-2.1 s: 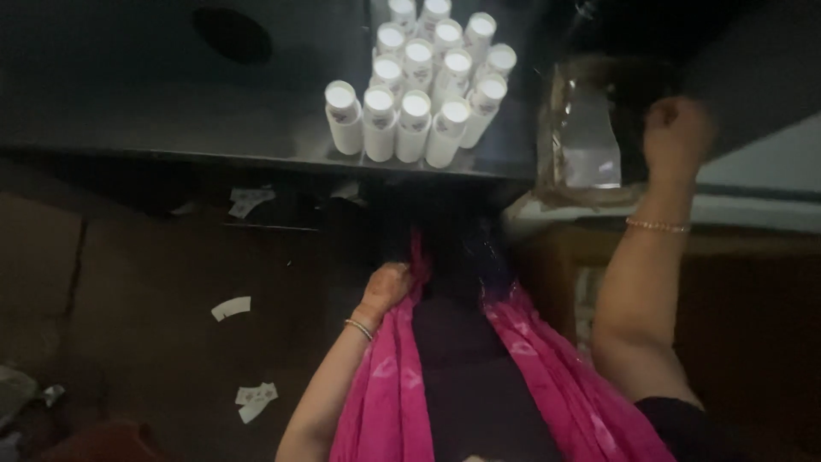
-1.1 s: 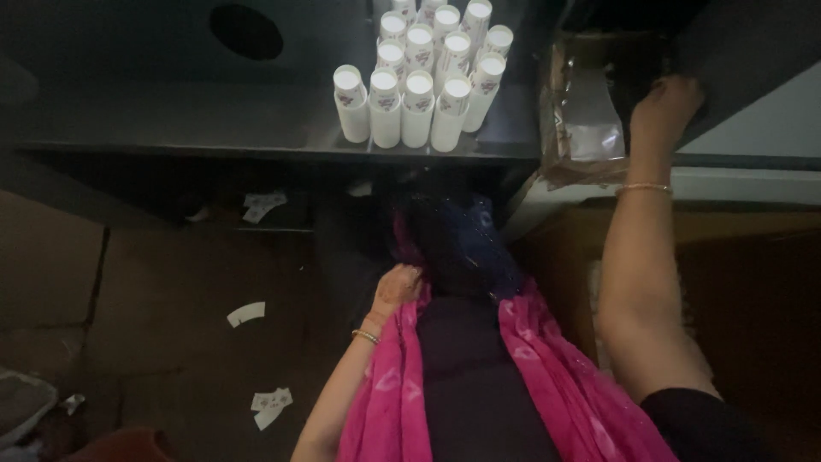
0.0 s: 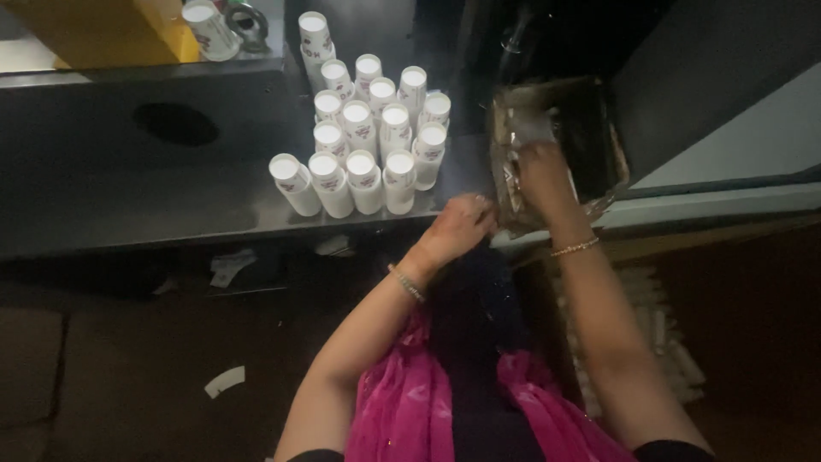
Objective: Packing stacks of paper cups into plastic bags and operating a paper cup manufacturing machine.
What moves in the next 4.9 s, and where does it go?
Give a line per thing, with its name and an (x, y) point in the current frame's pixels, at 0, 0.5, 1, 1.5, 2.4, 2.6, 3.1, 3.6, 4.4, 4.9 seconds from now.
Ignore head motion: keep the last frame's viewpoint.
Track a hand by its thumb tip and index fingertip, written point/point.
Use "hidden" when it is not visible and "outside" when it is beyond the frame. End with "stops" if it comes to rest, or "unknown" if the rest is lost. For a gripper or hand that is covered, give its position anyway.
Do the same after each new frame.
clear plastic bag: (516, 177) (670, 156) (505, 251) (461, 258) (441, 286) (437, 286) (446, 270) (465, 303) (465, 281) (436, 256)
left hand: (494, 214)/(492, 216) (527, 205)/(536, 192) (485, 213)/(500, 217) (440, 228)/(446, 228) (425, 255)/(425, 261) (400, 250)/(403, 247) (395, 258)/(406, 250) (430, 260)/(433, 259) (425, 263)/(437, 268) (404, 238)/(412, 228)
right hand: (524, 161)/(524, 156) (680, 167)/(698, 166) (529, 256)/(524, 250) (479, 262)/(477, 257) (479, 281)/(480, 278) (472, 277)/(473, 276) (475, 260)/(482, 259) (497, 283)/(495, 281) (446, 241)/(449, 248) (425, 196)/(426, 198)

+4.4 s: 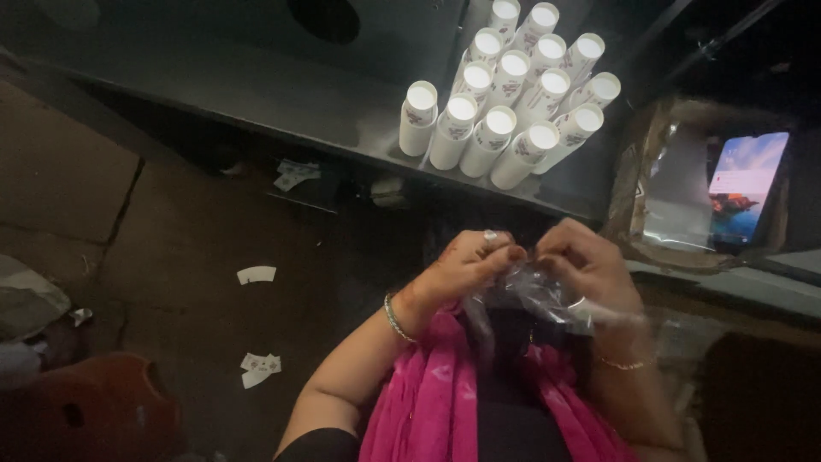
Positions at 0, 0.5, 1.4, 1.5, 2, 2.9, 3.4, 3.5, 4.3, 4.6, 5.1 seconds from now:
stack of white paper cups: (525, 155) (525, 155) (512, 233) (516, 250) (515, 313) hidden hidden hidden hidden hidden hidden
clear plastic bag: (545, 295) (531, 255) (520, 246) (518, 263) (514, 302) hidden hidden hidden hidden hidden hidden
clear plastic bag: hidden hidden hidden hidden hidden (489, 251) (506, 265) (520, 287) (512, 244) (505, 270) (517, 240)
left hand: (513, 254)/(519, 264) (510, 219)/(522, 213) (489, 212)/(490, 204) (498, 206)/(500, 195) (517, 255)/(516, 246) (487, 195)/(488, 190) (484, 218)/(487, 219) (488, 229)/(493, 226) (499, 226)/(510, 206) (494, 231)/(504, 236) (501, 216)/(503, 214)
right hand: (553, 248)/(547, 253) (558, 187)/(558, 191) (524, 195)/(531, 183) (533, 187)/(533, 184) (566, 194)/(565, 202) (509, 265)/(522, 270) (537, 246)/(542, 235) (589, 165)/(608, 168) (511, 242)/(514, 235) (546, 222)/(538, 240) (547, 194)/(548, 193)

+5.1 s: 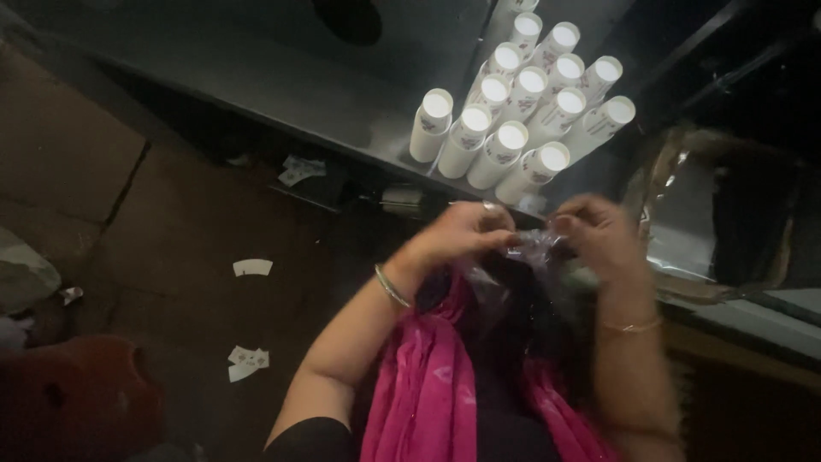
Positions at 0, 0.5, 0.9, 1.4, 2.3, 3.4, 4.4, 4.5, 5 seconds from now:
stack of white paper cups: (532, 173) (533, 206) (510, 322) (512, 300) hidden hidden hidden hidden hidden
stack of white paper cups: (599, 127) (599, 127) (599, 127) (599, 127) (599, 127) (599, 127) (599, 127) (599, 127) (549, 249)
clear plastic bag: (526, 259) (536, 204) (510, 315) (520, 294) hidden hidden hidden hidden hidden
clear plastic bag: hidden hidden hidden hidden (503, 300) (534, 269) (604, 267) (602, 233) (521, 263)
left hand: (512, 235)/(513, 232) (486, 223)/(489, 214) (522, 218)/(529, 211) (533, 270)/(535, 257) (515, 240)/(520, 243) (512, 262)/(532, 245) (522, 239)/(531, 230) (524, 201)/(534, 190) (487, 217)/(490, 210)
right hand: (559, 217)/(559, 215) (534, 196)/(534, 190) (522, 253)/(518, 247) (544, 300)/(556, 287) (502, 299)/(502, 292) (571, 206)/(578, 194) (564, 205)/(562, 209) (585, 171)/(584, 173) (533, 202)/(534, 193)

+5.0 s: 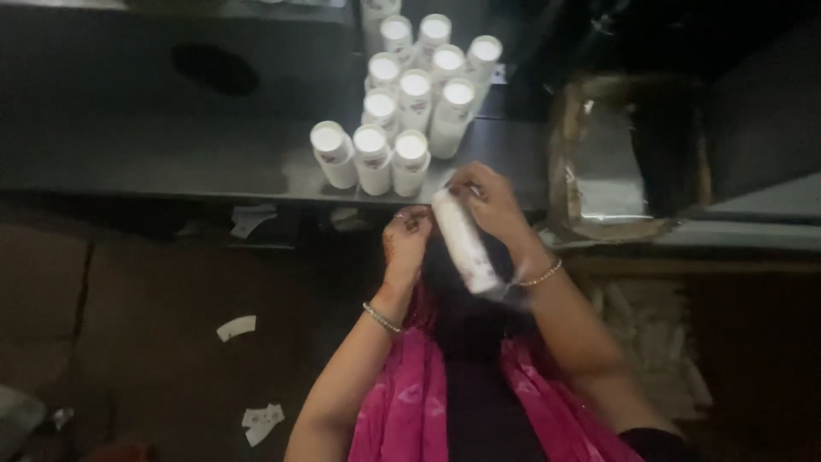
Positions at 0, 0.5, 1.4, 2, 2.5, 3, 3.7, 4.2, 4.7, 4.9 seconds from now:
stack of white paper cups: (464, 241) (490, 300) hidden hidden hidden hidden hidden hidden hidden hidden
clear plastic bag: (472, 252) (493, 288) hidden hidden hidden hidden hidden hidden hidden hidden
clear plastic bag: hidden hidden (585, 156) (543, 249) (493, 265) (525, 245) (476, 245) (476, 271) (523, 292) (492, 277)
left hand: (427, 220)/(427, 212) (497, 279)/(494, 251) (458, 230)/(459, 236) (512, 230)/(515, 219) (431, 233)/(443, 230) (478, 253)/(477, 254) (469, 240)/(471, 218) (459, 234)/(460, 227) (467, 240)/(466, 229) (462, 252)/(473, 258)
right hand: (457, 192)/(454, 185) (530, 205)/(533, 207) (591, 149)/(593, 140) (560, 254)/(557, 247) (527, 267)/(537, 269) (474, 139)/(488, 122) (475, 254)/(469, 223) (483, 262)/(486, 259) (498, 251)/(491, 271) (492, 262)/(493, 262)

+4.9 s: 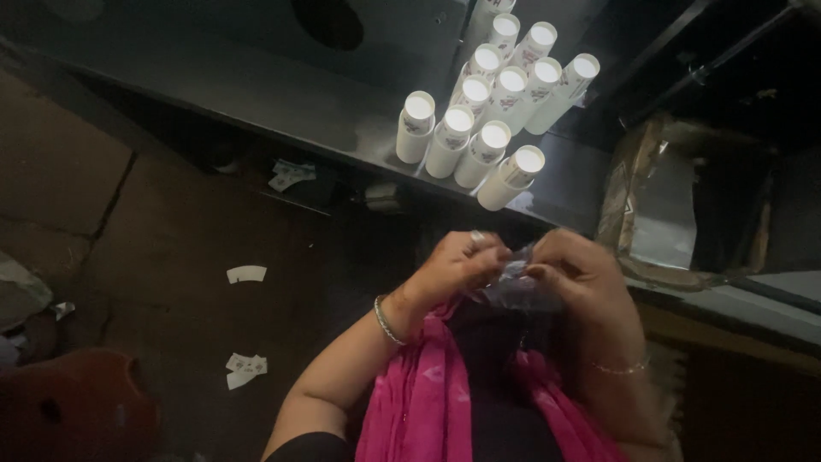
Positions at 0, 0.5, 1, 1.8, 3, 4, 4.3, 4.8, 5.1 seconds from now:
stack of white paper cups: (512, 178) (512, 178) (516, 181) (522, 303) hidden hidden hidden hidden hidden
stack of white paper cups: (566, 92) (566, 92) (566, 92) (566, 92) (596, 101) (537, 166) stops
clear plastic bag: (523, 282) (521, 266) (538, 192) (529, 290) hidden hidden hidden hidden hidden
clear plastic bag: hidden hidden hidden hidden hidden (527, 252) (605, 270) (582, 287) (588, 252)
left hand: (502, 249)/(507, 259) (515, 243)/(513, 244) (485, 191)/(484, 189) (538, 278)/(542, 249) (516, 247)/(509, 244) (509, 208)/(512, 197) (525, 226)/(537, 208) (536, 243)/(535, 243) (525, 249)/(527, 244)
right hand: (530, 268)/(528, 268) (532, 206)/(531, 213) (518, 172)/(517, 169) (586, 221)/(584, 220) (602, 104)/(621, 82) (555, 245)/(551, 247) (517, 240)/(520, 226) (544, 231)/(546, 231) (541, 210)/(539, 211)

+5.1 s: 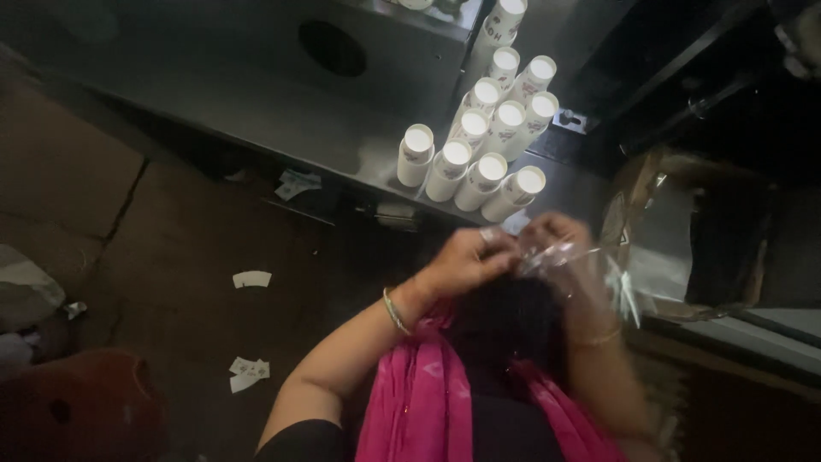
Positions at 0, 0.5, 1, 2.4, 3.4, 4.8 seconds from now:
stack of white paper cups: (514, 194) (527, 216) (514, 312) hidden hidden hidden
stack of white paper cups: (534, 122) (534, 122) (534, 122) (534, 122) (542, 126) (522, 188)
clear plastic bag: (577, 269) (553, 218) (510, 296) hidden hidden hidden
clear plastic bag: hidden hidden hidden (671, 218) (495, 314) (546, 305)
left hand: (515, 266)/(517, 261) (488, 218)/(489, 215) (515, 214)/(521, 206) (539, 248)/(538, 249) (513, 284)/(513, 280) (542, 295)/(538, 288)
right hand: (532, 229)/(531, 230) (521, 219)/(525, 205) (527, 239)/(525, 235) (681, 216)/(684, 212) (541, 132)/(559, 113) (525, 223)/(529, 232)

